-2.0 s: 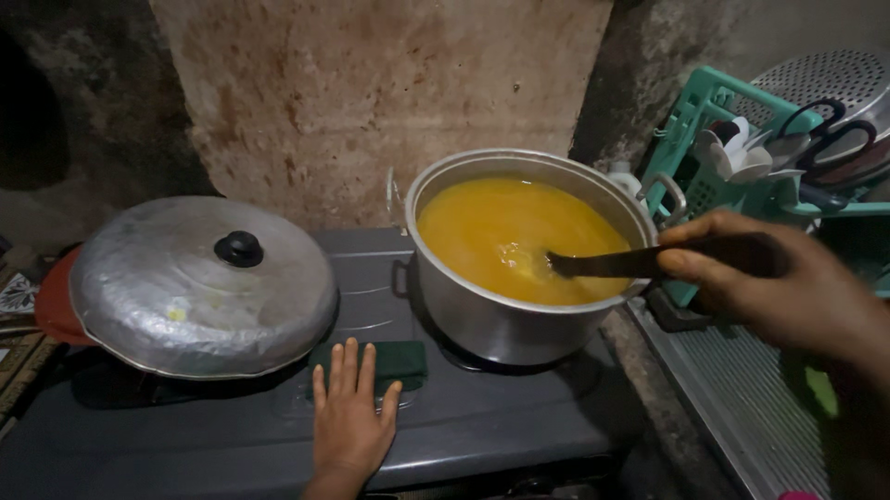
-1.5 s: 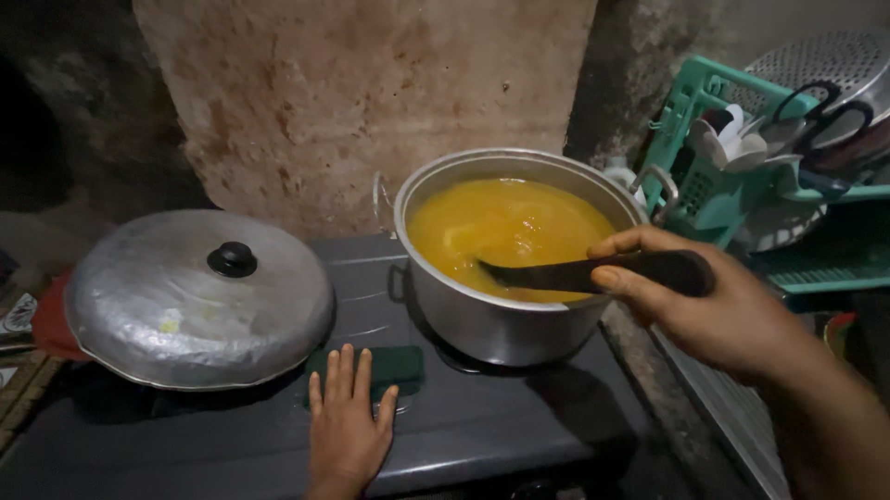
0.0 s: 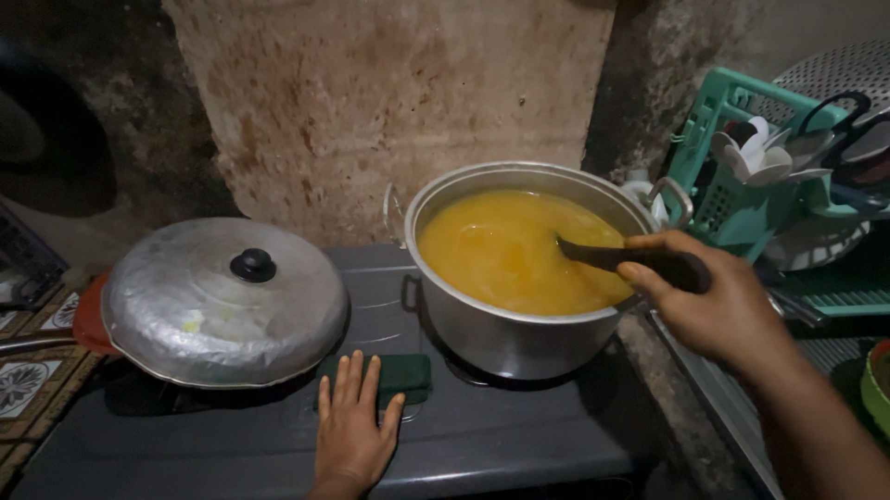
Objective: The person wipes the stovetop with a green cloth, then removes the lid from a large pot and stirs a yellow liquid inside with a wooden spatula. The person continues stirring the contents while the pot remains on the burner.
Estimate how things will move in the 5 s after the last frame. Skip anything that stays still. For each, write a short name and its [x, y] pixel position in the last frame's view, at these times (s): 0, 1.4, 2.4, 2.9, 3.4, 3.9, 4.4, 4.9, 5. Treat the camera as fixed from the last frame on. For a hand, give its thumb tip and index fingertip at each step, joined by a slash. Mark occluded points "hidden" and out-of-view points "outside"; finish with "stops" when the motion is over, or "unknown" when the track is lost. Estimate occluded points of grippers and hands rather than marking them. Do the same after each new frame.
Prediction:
dark wooden spatula: [629, 260] [593, 302] [658, 274] [619, 278] [574, 288] [588, 288] [641, 272] [666, 274] [659, 273]
right hand: [630, 274]/[631, 252] [594, 305]/[589, 290] [659, 283]/[658, 262] [613, 278]/[617, 265] [573, 291]/[571, 278] [597, 290]/[592, 276] [652, 278]/[649, 260] [664, 278]/[662, 260] [655, 281]/[657, 263]

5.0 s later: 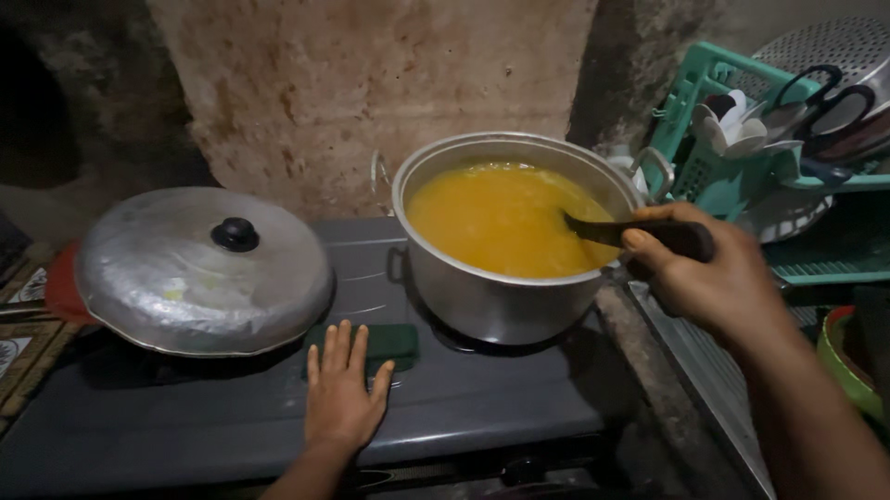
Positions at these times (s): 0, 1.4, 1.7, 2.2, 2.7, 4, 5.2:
dark wooden spatula: [634, 233] [556, 240] [562, 234] [626, 225] [617, 231] [584, 239] [612, 204]
right hand: [630, 240]/[632, 224] [564, 244]/[561, 233] [571, 242]/[571, 227] [634, 231]/[634, 214] [623, 239]/[620, 223] [590, 238]/[590, 232] [618, 199]/[615, 189]

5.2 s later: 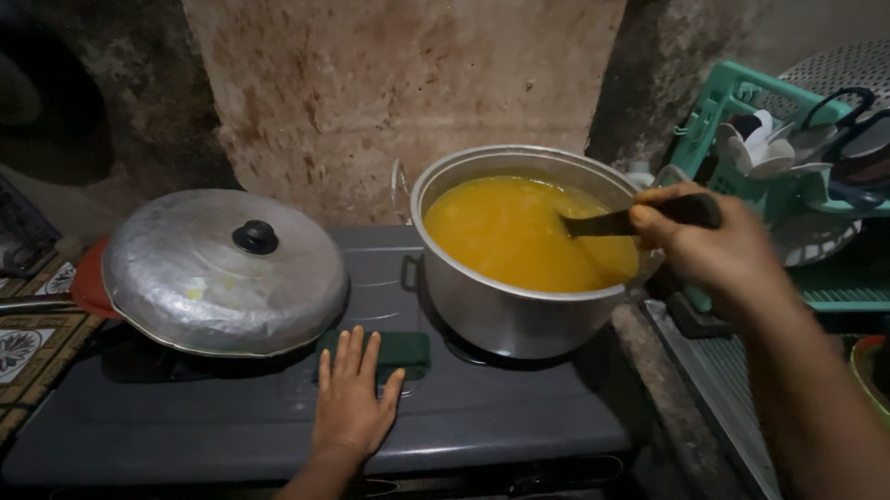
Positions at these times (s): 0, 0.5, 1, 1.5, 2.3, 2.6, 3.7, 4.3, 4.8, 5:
dark wooden spatula: [636, 221] [590, 249] [600, 296] [630, 268] [630, 268] [630, 268] [630, 268] [633, 260] [577, 233] [583, 228]
right hand: [639, 215]/[636, 205] [587, 257]/[583, 242] [603, 334]/[618, 314] [522, 496]/[537, 477] [536, 474]/[541, 479] [531, 475]/[541, 483] [530, 495]/[550, 482] [698, 274]/[709, 245] [580, 238]/[582, 210] [597, 230]/[596, 217]

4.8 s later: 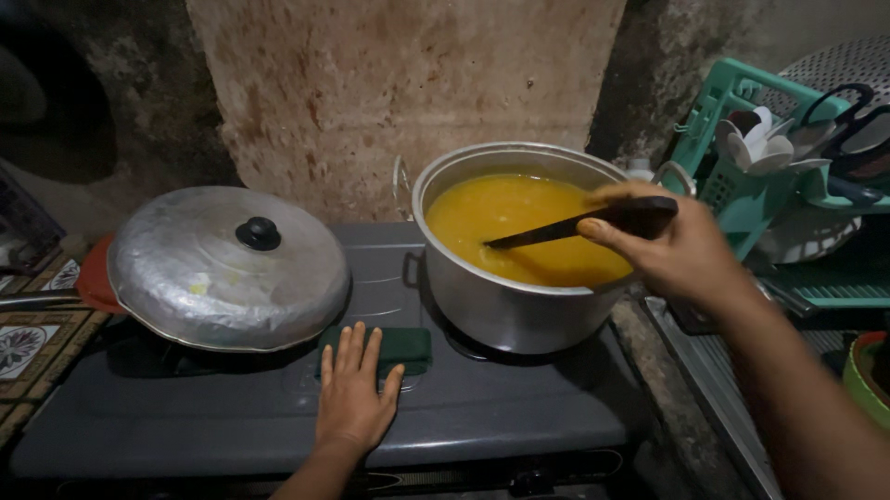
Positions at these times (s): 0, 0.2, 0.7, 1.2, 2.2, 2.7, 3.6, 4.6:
dark wooden spatula: [581, 225] [587, 220] [658, 233] [646, 253] [606, 273] [606, 273] [606, 273] [617, 255]
right hand: [583, 231]/[585, 204] [601, 224]/[599, 212] [682, 234]/[686, 223] [658, 252]/[663, 243] [546, 498]/[561, 476] [551, 489]/[557, 494] [534, 496]/outside [647, 281]/[644, 256]

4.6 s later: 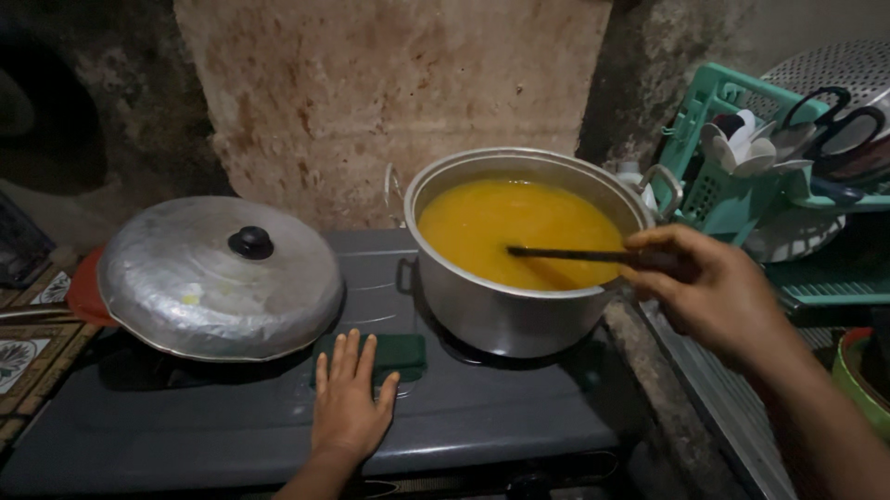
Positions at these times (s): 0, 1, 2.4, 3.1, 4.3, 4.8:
dark wooden spatula: [605, 256] [612, 216] [581, 242] [665, 231] [589, 257] [607, 236]
right hand: [634, 280]/[630, 256] [614, 215]/[611, 203] [581, 230]/[584, 224] [665, 225]/[669, 219] [587, 245]/[592, 242] [605, 223]/[606, 218]

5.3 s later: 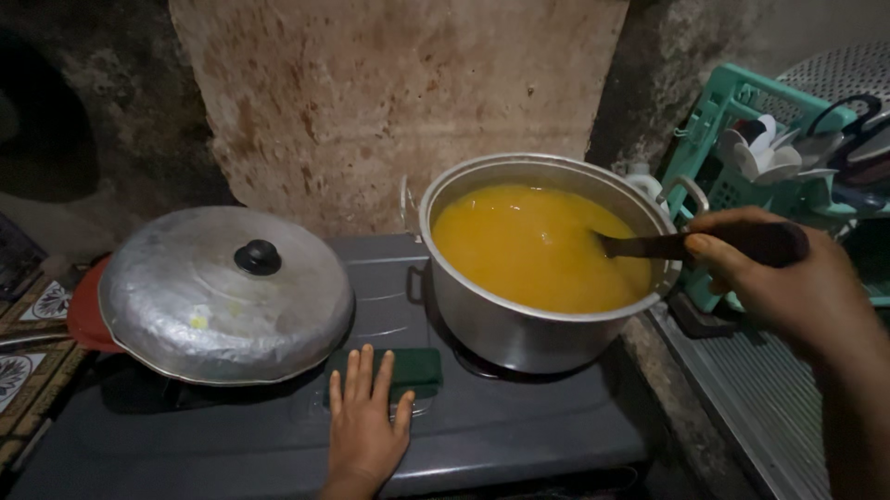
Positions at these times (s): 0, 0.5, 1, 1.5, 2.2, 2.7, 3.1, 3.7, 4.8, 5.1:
dark wooden spatula: [695, 246] [694, 273] [629, 284] [591, 264] [675, 235] [734, 246] [724, 250] [603, 257] [730, 251] [714, 264]
right hand: [694, 243]/[698, 233] [691, 275]/[689, 265] [631, 287]/[625, 273] [592, 261]/[592, 255] [680, 235]/[681, 220] [736, 234]/[738, 233] [729, 220]/[730, 226] [609, 254]/[606, 244] [729, 243]/[726, 238] [717, 248]/[719, 247]

